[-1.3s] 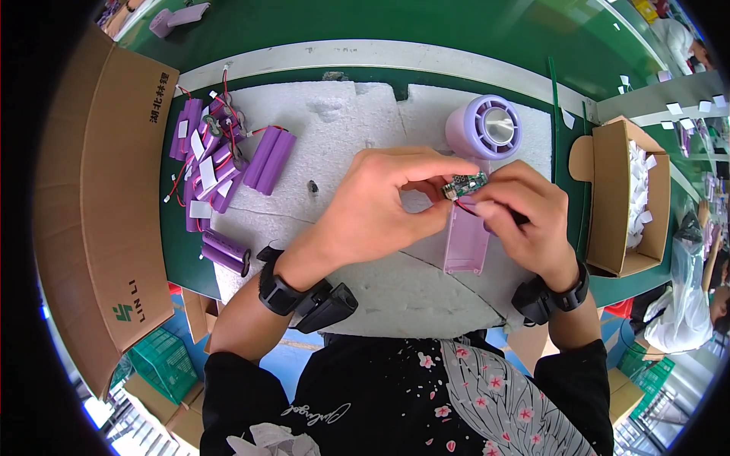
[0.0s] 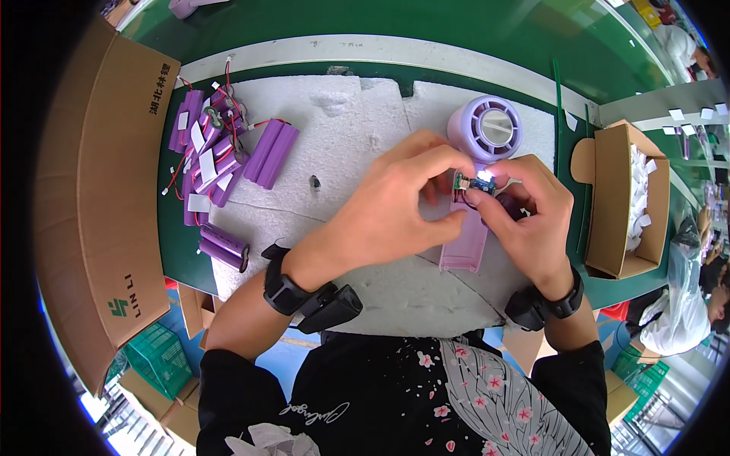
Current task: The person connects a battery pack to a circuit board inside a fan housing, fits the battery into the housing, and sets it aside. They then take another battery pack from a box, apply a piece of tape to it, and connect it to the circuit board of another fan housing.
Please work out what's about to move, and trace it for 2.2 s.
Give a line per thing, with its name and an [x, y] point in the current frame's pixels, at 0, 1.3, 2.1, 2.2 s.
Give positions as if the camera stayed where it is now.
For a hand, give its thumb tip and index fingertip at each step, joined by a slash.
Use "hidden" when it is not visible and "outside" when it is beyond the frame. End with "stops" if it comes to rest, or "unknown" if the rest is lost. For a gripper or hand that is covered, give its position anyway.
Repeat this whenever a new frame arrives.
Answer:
right hand: [472, 199]/[486, 172] [485, 202]/[490, 181] [489, 201]/[494, 187] [489, 200]/[495, 186]

